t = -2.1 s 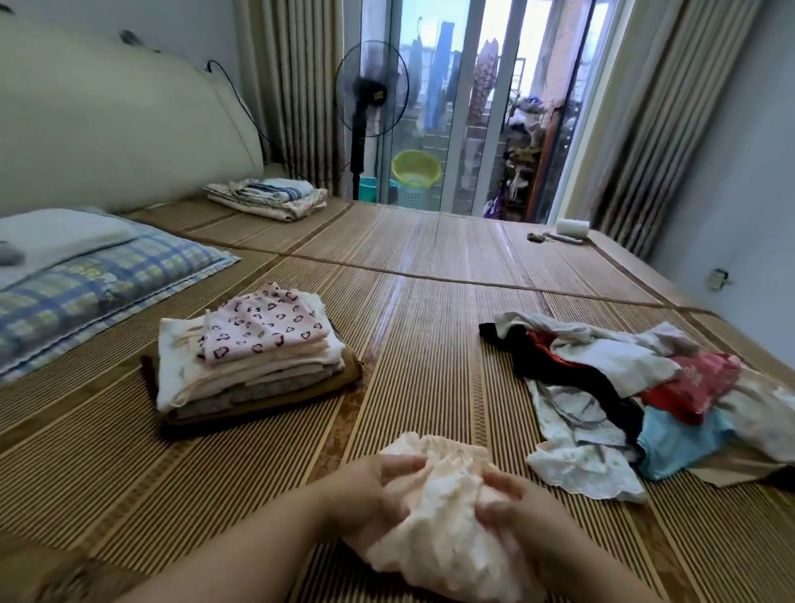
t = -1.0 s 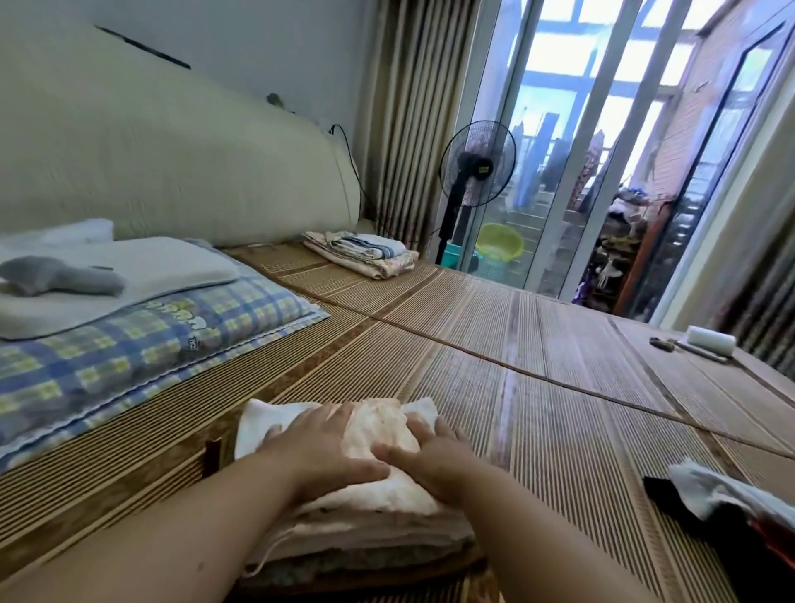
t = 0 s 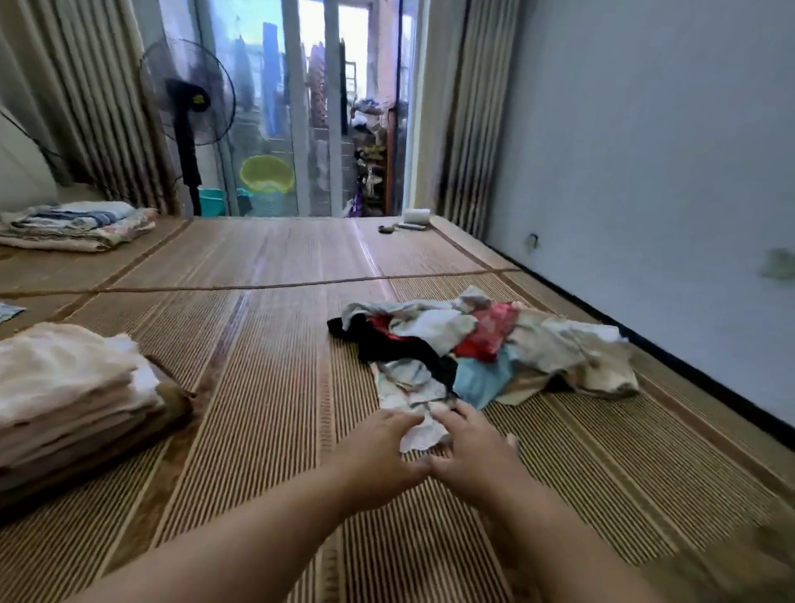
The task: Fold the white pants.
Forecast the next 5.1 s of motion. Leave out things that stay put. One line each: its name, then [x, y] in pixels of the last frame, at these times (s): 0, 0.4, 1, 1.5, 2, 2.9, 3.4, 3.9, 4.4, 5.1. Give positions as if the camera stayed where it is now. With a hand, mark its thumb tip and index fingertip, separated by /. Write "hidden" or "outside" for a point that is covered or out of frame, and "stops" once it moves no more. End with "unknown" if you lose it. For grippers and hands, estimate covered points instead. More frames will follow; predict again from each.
white pants: [429, 322] [429, 322] [421, 330] [364, 363] [335, 400] [378, 485] [336, 519] [368, 568] [369, 538] [337, 251]
left hand: [439, 459]/[426, 402] [470, 407]/[472, 369] [437, 362]/[445, 352] [270, 525]/[294, 491] [261, 511]/[253, 494] [251, 541]/[261, 538] [280, 503]/[269, 471] [281, 499]/[286, 445] [246, 452]/[250, 429] outside
right hand: [412, 449]/[427, 398] [480, 407]/[490, 380] [466, 409]/[474, 381] [405, 438]/[406, 394] [349, 453]/[371, 390] [398, 504]/[409, 516] [324, 535]/[333, 522] [358, 513]/[378, 464] [373, 437]/[377, 417] outside

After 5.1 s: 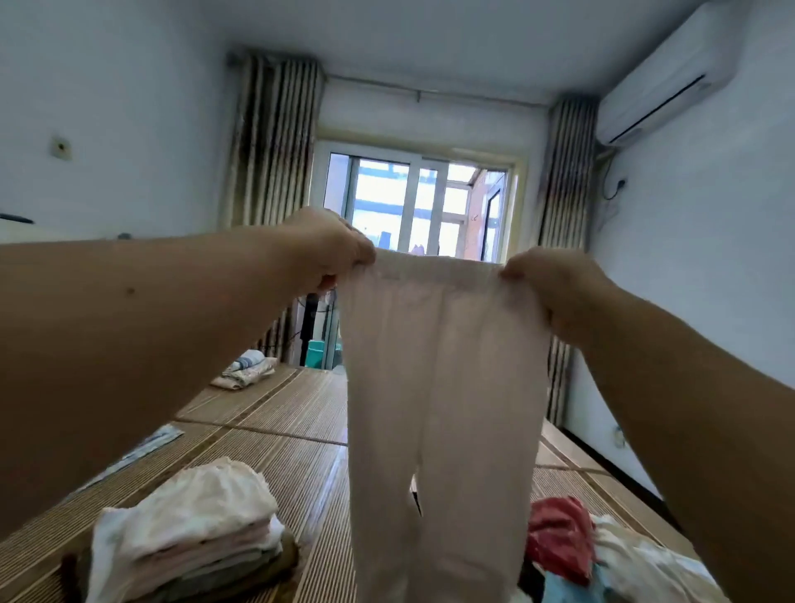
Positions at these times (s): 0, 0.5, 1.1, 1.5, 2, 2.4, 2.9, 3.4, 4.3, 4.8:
white pants: [441, 435] [401, 406] [423, 437] [402, 519] [405, 362] [387, 584] outside outside outside outside
left hand: [377, 255]/[368, 255] [431, 236]/[431, 250] [427, 321]/[419, 328] [388, 377]/[387, 388] [410, 281]/[400, 293] outside outside outside outside outside/[330, 585]
right hand: [496, 270]/[497, 274] [434, 236]/[430, 257] [450, 276]/[431, 269] [448, 372]/[451, 371] [449, 290]/[441, 286] outside outside outside [414, 596]/outside outside

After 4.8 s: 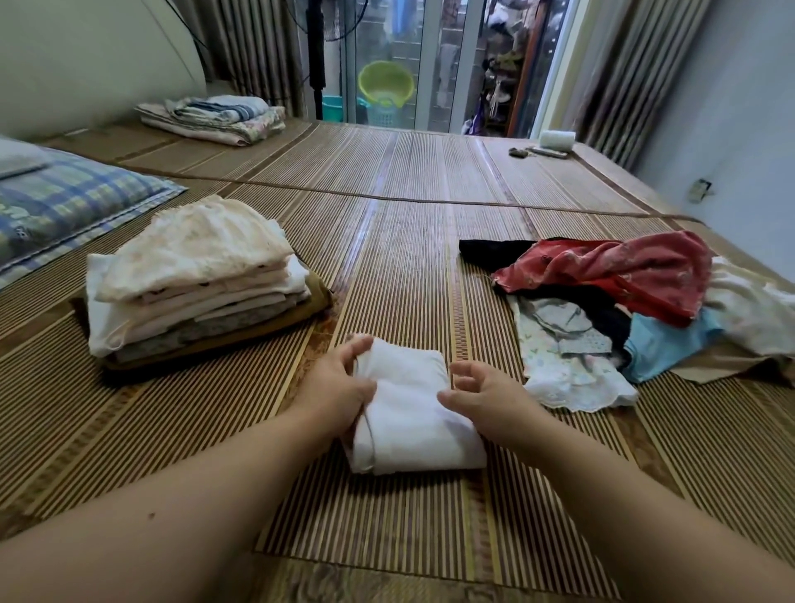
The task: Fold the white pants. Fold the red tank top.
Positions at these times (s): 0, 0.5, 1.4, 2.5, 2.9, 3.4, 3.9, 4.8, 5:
white pants: [410, 410] [380, 412] [393, 443] [139, 171] [196, 244] [197, 226] stops
red patterned tank top: [615, 271] [615, 271] [615, 271] [615, 271] [615, 271] [615, 271] [615, 271] [615, 271] [574, 267]
left hand: [373, 381]/[369, 330] [367, 407]/[379, 388] [366, 439]/[353, 368] [65, 173]/[82, 127] [226, 274]/[203, 225] [240, 275]/[219, 219] [530, 428]/[538, 350] [700, 361]/[693, 344] [681, 339]/[665, 300]
right hand: [434, 390]/[442, 360] [416, 431]/[395, 414] [408, 468]/[445, 362] [199, 192]/[195, 130] [213, 261]/[214, 219] [237, 258]/[263, 207] [531, 413]/[542, 341] [631, 391]/[642, 357] [635, 411]/[643, 388]

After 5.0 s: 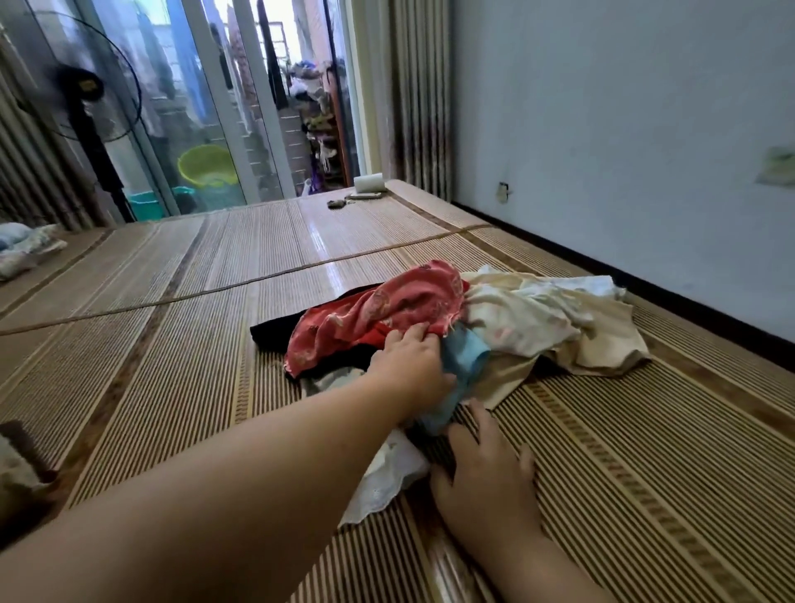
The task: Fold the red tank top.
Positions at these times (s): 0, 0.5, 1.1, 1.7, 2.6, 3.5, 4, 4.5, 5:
red patterned tank top: [379, 313] [410, 378] [233, 509] [183, 507] [164, 399] outside outside outside [254, 539]
left hand: [456, 374]/[437, 334] [296, 521]/[287, 496] outside unknown
right hand: [431, 482]/[438, 445] [300, 514]/[280, 470] unknown

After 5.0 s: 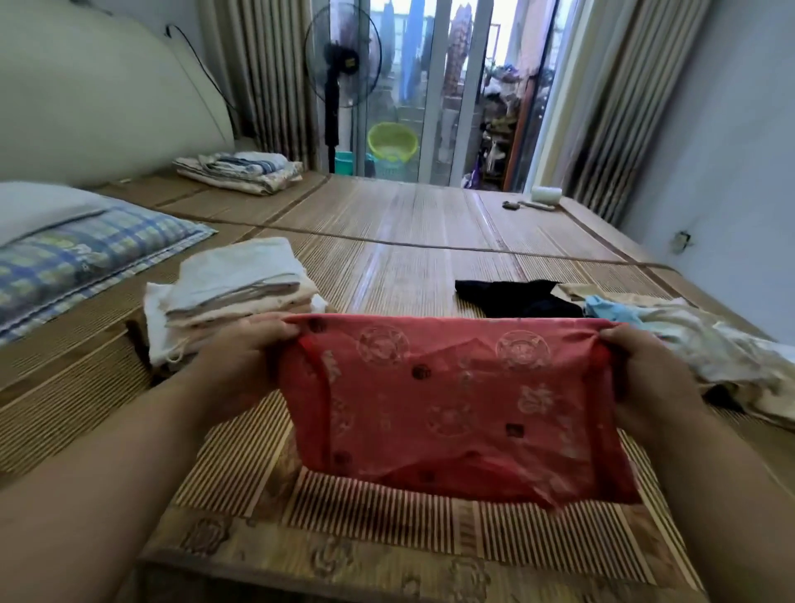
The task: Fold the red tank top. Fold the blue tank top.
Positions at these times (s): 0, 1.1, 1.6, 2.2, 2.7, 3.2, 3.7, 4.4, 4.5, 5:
red patterned tank top: [457, 408] [451, 448] [462, 403] [474, 393] [400, 442] [442, 354] [433, 367] [407, 307] stops
left hand: [303, 334]/[330, 321] [457, 372]/[458, 337] [451, 398]/[453, 314] [418, 327]/[432, 311] [437, 363]/[422, 342] [341, 327]/[380, 338] [388, 353]/[367, 306] [411, 315]/[402, 302] [408, 315]/[399, 297] [442, 317]/[415, 286]
right hand: [588, 335]/[579, 327] [430, 343]/[442, 320] [495, 291]/[465, 261] [558, 286]/[525, 252] [429, 365]/[434, 389] [486, 260]/[477, 265] [489, 362]/[463, 322] [418, 311]/[423, 303] [409, 311]/[417, 297] [448, 314]/[461, 290]

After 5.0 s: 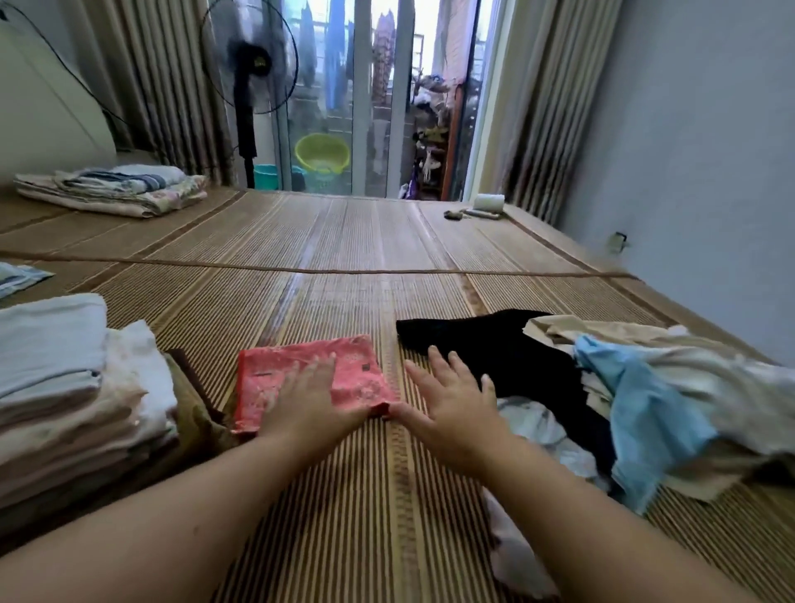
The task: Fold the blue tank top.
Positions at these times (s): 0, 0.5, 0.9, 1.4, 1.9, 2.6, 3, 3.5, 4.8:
light blue tank top: [643, 416] [643, 416] [617, 399] [691, 526] [572, 589] outside [367, 484] [352, 321] [335, 587]
left hand: [380, 399]/[336, 347] [694, 559]/[676, 467] [706, 493]/[702, 460] outside unknown
right hand: [388, 399]/[405, 351] [683, 505]/[686, 439] [655, 512]/[652, 458] outside unknown

